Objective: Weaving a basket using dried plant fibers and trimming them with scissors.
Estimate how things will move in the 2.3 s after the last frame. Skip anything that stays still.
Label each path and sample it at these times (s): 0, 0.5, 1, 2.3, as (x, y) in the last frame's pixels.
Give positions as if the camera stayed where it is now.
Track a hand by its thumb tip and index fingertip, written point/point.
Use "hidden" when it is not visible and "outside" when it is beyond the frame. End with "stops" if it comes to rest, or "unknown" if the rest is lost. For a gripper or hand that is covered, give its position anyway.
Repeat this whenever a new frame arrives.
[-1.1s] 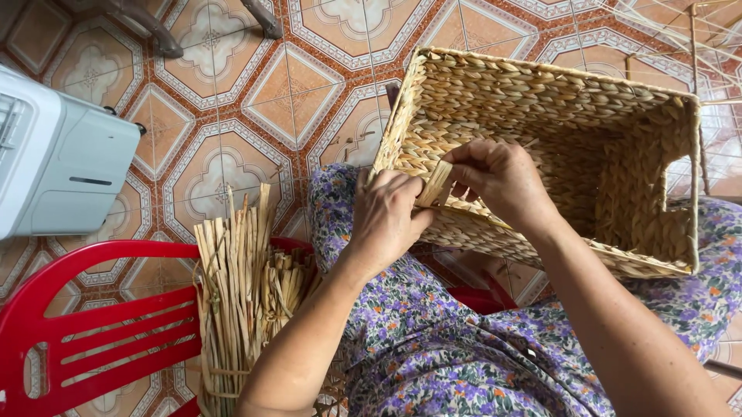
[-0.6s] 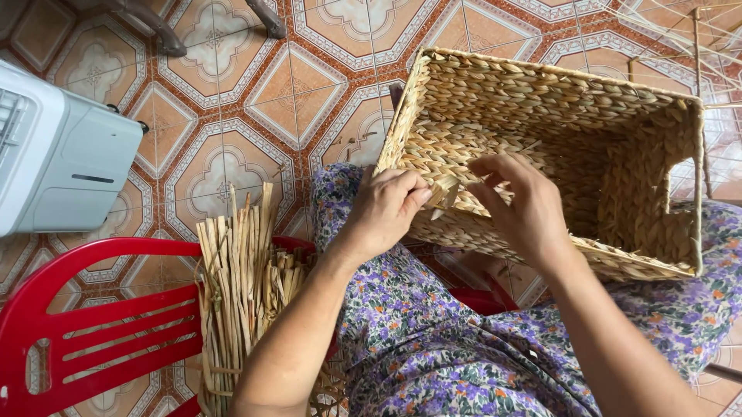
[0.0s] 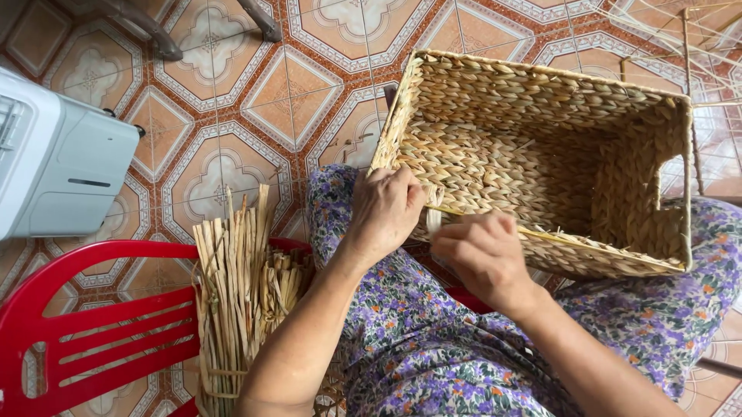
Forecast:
flat dried plant fiber strip: (434, 219) (434, 207) (439, 230) (439, 187)
left hand: (421, 187)/(414, 193) (423, 190)/(415, 196) (427, 202)/(437, 198) (427, 207)/(422, 187)
right hand: (442, 243)/(438, 241) (444, 240)/(434, 228) (439, 261)/(430, 248) (447, 181)/(440, 169)

